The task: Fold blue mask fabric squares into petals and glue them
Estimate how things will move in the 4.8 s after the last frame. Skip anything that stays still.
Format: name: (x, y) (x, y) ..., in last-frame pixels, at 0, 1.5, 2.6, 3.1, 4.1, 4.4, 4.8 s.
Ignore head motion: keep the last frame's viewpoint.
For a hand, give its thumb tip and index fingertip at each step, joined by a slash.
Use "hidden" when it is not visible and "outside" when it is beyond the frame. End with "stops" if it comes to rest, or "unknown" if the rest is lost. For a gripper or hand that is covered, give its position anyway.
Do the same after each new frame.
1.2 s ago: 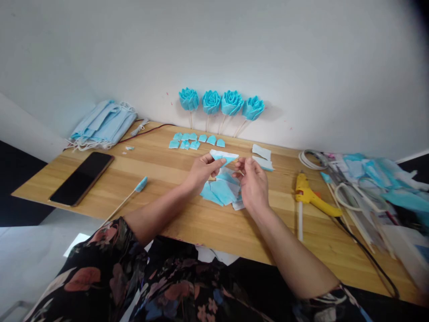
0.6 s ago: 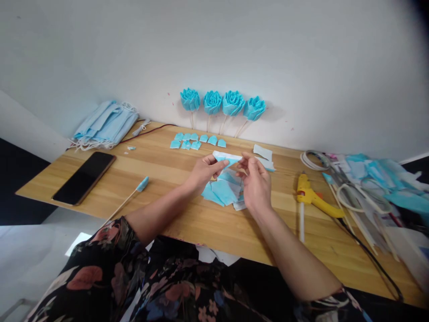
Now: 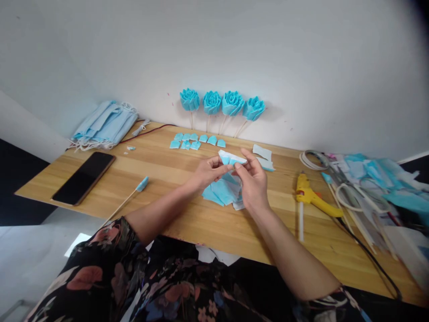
left hand: (235, 166)/(229, 168) (232, 161)/(222, 173) (235, 164)/(223, 173) (230, 159)/(224, 166) (236, 167)/(226, 171) (236, 169)/(226, 174) (235, 163)/(223, 171)

